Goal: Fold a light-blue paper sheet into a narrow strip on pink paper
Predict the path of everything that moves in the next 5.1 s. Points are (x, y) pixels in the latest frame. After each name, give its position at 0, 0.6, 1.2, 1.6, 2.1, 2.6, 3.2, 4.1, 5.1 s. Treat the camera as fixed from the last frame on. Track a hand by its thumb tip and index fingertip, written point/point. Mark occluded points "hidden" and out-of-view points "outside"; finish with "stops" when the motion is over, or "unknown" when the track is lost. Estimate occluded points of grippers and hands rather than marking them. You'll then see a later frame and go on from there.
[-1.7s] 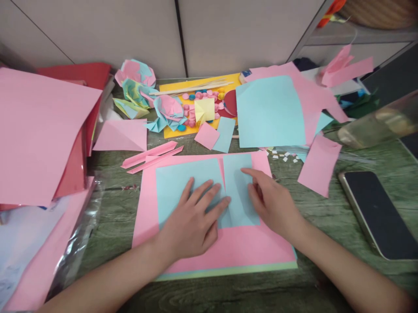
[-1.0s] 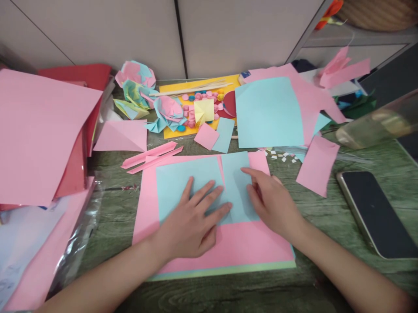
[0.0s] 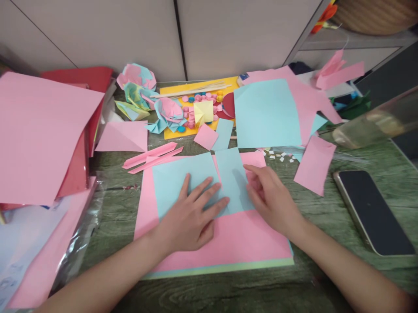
light-blue paper sheet: (186, 187) (186, 187) (186, 186) (186, 186) (186, 186) (186, 186) (186, 185) (189, 187) (200, 206)
narrow light-blue paper offcut: (234, 180) (233, 182) (230, 178) (234, 177) (235, 179) (236, 179) (236, 178) (242, 177) (297, 138)
left hand: (210, 221)/(228, 202) (209, 224)/(229, 204) (213, 226)/(231, 203) (212, 226)/(232, 204) (211, 225)/(231, 204) (213, 230)/(233, 208) (214, 234)/(236, 211) (216, 238)/(236, 216) (208, 233)/(210, 231)
right hand: (251, 186)/(244, 168) (246, 188)/(239, 168) (244, 189)/(237, 169) (251, 183)/(248, 160) (252, 184)/(244, 166) (252, 184)/(244, 166) (253, 184)/(244, 166) (258, 184)/(249, 164) (241, 246)/(228, 222)

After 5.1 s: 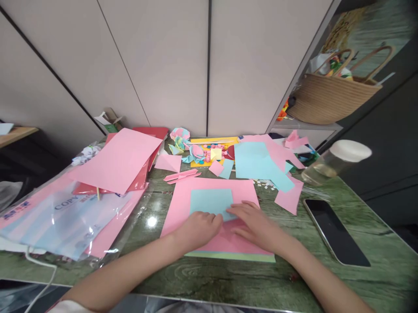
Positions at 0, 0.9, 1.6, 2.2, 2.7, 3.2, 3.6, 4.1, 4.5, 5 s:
light-blue paper sheet: (211, 203) (216, 209) (215, 208) (217, 208) (222, 205) (228, 177) (221, 182) (214, 192) (216, 194) (215, 197)
left hand: (215, 223)/(215, 226) (198, 217)/(201, 213) (203, 236)/(213, 224) (203, 232)/(212, 221) (209, 212)/(210, 206) (226, 162)/(225, 160) (222, 162)/(214, 161) (219, 160)/(208, 169) (227, 173)/(218, 176) (209, 158)/(216, 173)
right hand: (234, 228)/(227, 213) (236, 211)/(244, 218) (237, 210)/(237, 205) (224, 224)/(219, 212) (222, 223)/(221, 208) (250, 166)/(257, 157) (243, 176)/(257, 192) (238, 198)/(234, 197) (216, 191)/(223, 178) (223, 180)/(226, 166)

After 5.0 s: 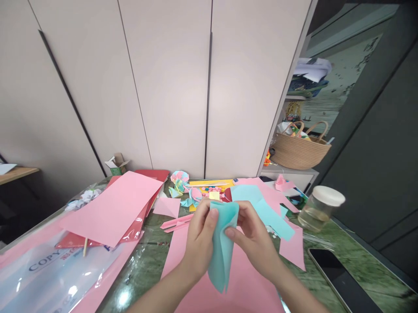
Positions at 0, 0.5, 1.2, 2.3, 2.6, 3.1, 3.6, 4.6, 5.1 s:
light-blue paper sheet: (222, 243) (221, 241) (228, 242) (230, 244) (231, 246) (234, 253) (238, 242) (239, 238) (231, 233)
left hand: (216, 206)/(221, 220) (210, 209)/(216, 225) (233, 219)/(231, 220) (230, 219)/(222, 226) (231, 223)/(222, 228) (236, 220)/(224, 227) (232, 218)/(231, 218) (232, 222)/(229, 208) (220, 222)/(228, 223)
right hand: (228, 226)/(229, 213) (227, 234)/(220, 219) (227, 225)/(235, 232) (235, 225)/(231, 227) (234, 224)/(234, 227) (237, 221)/(237, 229) (240, 213)/(240, 222) (241, 217)/(240, 222) (229, 229)/(228, 231)

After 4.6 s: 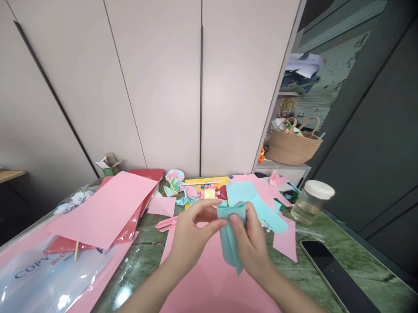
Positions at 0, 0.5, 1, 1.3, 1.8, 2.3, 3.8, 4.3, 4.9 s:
light-blue paper sheet: (231, 236) (222, 231) (213, 234) (212, 235) (212, 236) (214, 234) (223, 226) (216, 232) (216, 228)
left hand: (224, 220)/(221, 206) (210, 221)/(218, 221) (203, 227)/(213, 220) (198, 231)/(212, 219) (199, 230)/(212, 226) (200, 224)/(213, 218) (230, 217)/(226, 203) (221, 209)/(225, 208) (231, 223)/(233, 208)
right hand: (232, 214)/(232, 219) (221, 226)/(220, 228) (211, 234)/(216, 238) (211, 236)/(212, 235) (211, 238)/(214, 240) (213, 234)/(217, 240) (211, 224)/(209, 213) (206, 246)/(204, 235) (206, 239)/(204, 234)

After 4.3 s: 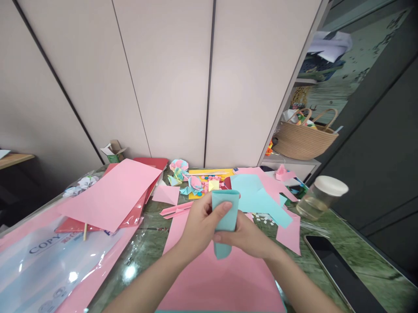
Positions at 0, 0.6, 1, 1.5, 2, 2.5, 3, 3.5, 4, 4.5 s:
light-blue paper sheet: (224, 223) (223, 219) (223, 221) (223, 226) (224, 228) (220, 223) (224, 231) (211, 208) (213, 207) (203, 201)
left hand: (230, 200)/(234, 199) (240, 215)/(242, 200) (238, 207)/(240, 200) (237, 206)/(242, 203) (234, 203)/(242, 196) (228, 199)/(239, 195) (238, 212)/(251, 209) (206, 177)/(213, 177) (219, 188)/(218, 181) (201, 177)/(203, 174)
right hand: (213, 236)/(210, 225) (213, 229)/(210, 224) (213, 232)/(210, 228) (208, 242)/(207, 234) (211, 245)/(209, 247) (217, 243)/(211, 228) (235, 215)/(233, 203) (212, 232)/(206, 219) (211, 232)/(208, 226) (216, 231)/(217, 197)

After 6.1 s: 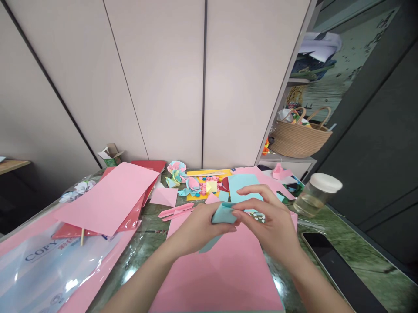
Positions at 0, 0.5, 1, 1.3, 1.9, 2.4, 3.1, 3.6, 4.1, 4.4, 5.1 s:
light-blue paper sheet: (217, 223) (219, 224) (219, 227) (221, 228) (230, 213) (230, 213) (223, 225) (227, 225) (228, 223) (223, 216) (229, 213)
left hand: (236, 225)/(232, 229) (230, 204)/(223, 222) (228, 207)/(228, 205) (228, 208)/(229, 207) (228, 214)/(233, 208) (229, 215)/(234, 209) (222, 207)/(223, 204) (223, 210)/(225, 203) (223, 213)/(223, 208) (222, 213)/(225, 208) (226, 215)/(228, 211)
right hand: (238, 210)/(234, 212) (239, 207)/(237, 209) (237, 210)/(235, 213) (239, 212)/(236, 214) (246, 213)/(243, 216) (245, 213)/(244, 216) (238, 211)/(241, 198) (240, 211)/(244, 199) (242, 216)/(244, 204) (240, 215)/(238, 213) (237, 214)/(235, 221)

